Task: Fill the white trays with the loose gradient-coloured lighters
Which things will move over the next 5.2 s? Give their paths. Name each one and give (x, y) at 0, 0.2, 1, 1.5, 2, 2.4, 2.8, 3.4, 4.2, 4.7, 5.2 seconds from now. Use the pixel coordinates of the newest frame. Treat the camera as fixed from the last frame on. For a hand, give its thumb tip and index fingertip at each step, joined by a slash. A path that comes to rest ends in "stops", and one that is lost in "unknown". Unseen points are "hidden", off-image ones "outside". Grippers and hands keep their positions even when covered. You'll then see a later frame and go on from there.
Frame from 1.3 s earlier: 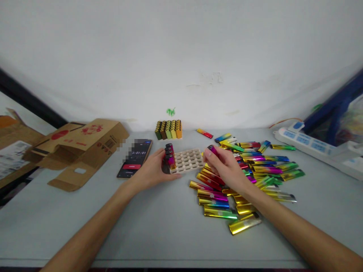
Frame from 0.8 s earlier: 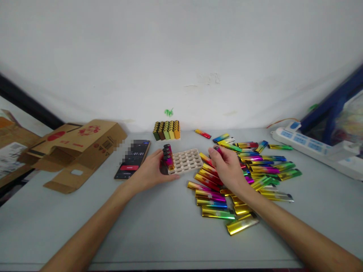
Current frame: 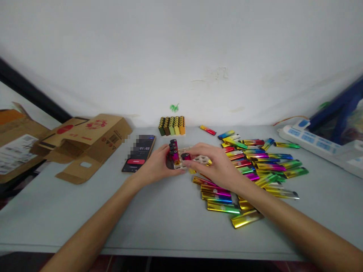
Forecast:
purple-gold lighter: (187, 158) (176, 159) stops
red-gold lighter: (208, 130) (208, 130) (208, 130) (208, 130) (205, 134) (205, 129) (215, 147) (218, 151) (218, 152) (199, 144) (182, 145)
right hand: (183, 163)/(181, 160) (176, 163)/(173, 159) (180, 160)/(185, 161) (212, 136)/(208, 134) (213, 136)/(209, 131) (211, 124)/(210, 119) (211, 135)/(208, 137) (202, 148)/(217, 162) (206, 149)/(214, 162) (194, 149)/(192, 148) (182, 146)/(177, 145)

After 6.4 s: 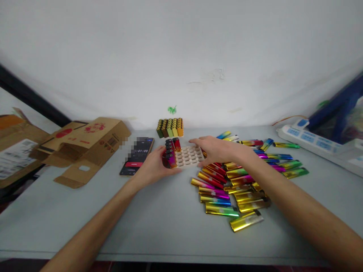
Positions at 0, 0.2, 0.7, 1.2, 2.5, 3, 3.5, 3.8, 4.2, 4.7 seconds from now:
red-gold lighter: (216, 168) (216, 168) (216, 168) (216, 168) (210, 147) (214, 145) (221, 150) (220, 151) (207, 145) (180, 146)
right hand: (199, 165)/(188, 146) (199, 165)/(188, 144) (200, 164)/(186, 144) (207, 159)/(207, 154) (204, 146)/(205, 152) (205, 142)/(212, 157) (209, 148)/(220, 160) (206, 148)/(218, 161) (202, 146)/(200, 149) (180, 147)/(179, 145)

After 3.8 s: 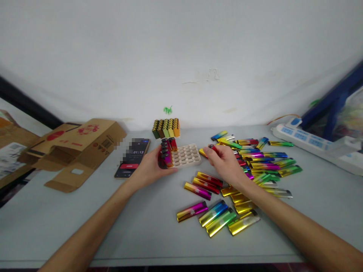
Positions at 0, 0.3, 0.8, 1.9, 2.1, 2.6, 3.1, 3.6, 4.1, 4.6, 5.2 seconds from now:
red-gold lighter: (216, 151) (202, 145) (175, 146) stops
red-gold lighter: hidden hidden hidden (222, 150) (221, 150) (220, 150) (221, 141) (219, 147) (214, 149) (221, 151) (197, 146)
right hand: (201, 148)/(214, 161) (197, 146)/(196, 150) (175, 148)/(174, 145) (176, 150)/(177, 148) (197, 145)/(196, 147) (216, 151)/(216, 150) (214, 141)/(216, 138) (210, 142)/(212, 150) (210, 141)/(216, 161) (217, 140)/(222, 159) (192, 146)/(190, 147)

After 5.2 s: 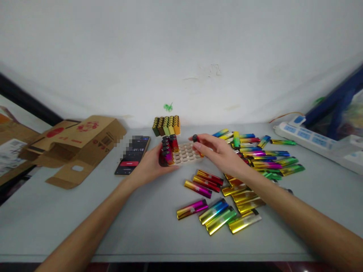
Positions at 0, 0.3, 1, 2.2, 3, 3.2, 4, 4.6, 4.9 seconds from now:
red-gold lighter: (197, 144) (176, 145) stops
red-gold lighter: (210, 177) (210, 177) (210, 177) (206, 154) (218, 144) (222, 148) (210, 146) (176, 150) (174, 150)
right hand: (192, 144)/(190, 145) (174, 145)/(173, 142) (172, 151)/(172, 148) (203, 157)/(196, 153) (211, 144)/(211, 152) (211, 145)/(221, 162) (205, 149)/(203, 152) (174, 153)/(172, 149) (174, 154)/(173, 153)

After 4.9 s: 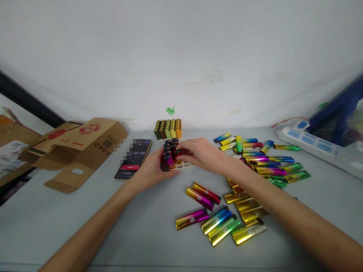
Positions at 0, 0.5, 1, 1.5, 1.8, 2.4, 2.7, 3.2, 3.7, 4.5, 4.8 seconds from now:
red-gold lighter: hidden hidden (235, 163) (233, 164) (233, 163) (229, 149) (232, 155) (225, 154) (227, 155) (179, 157) (176, 159)
right hand: (176, 159)/(175, 157) (193, 152)/(194, 152) (242, 165)/(241, 164) (240, 167)/(239, 166) (242, 170)/(240, 170) (236, 148)/(233, 145) (228, 142)/(225, 145) (214, 150)/(226, 166) (215, 153)/(230, 168) (175, 159)/(175, 155) (178, 161)/(177, 157)

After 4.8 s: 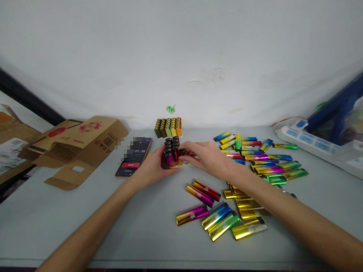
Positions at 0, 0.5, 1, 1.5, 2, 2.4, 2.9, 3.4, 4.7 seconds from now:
purple-gold lighter: (200, 196) (200, 196) (199, 193) (197, 185) (211, 152) (217, 147) (223, 151) (220, 149) (183, 142)
right hand: (179, 158)/(178, 154) (177, 161)/(180, 155) (203, 200)/(207, 198) (204, 188)/(206, 186) (209, 141)/(206, 145) (211, 145)/(212, 154) (210, 150)/(225, 162) (208, 147)/(218, 159) (191, 148)/(190, 142)

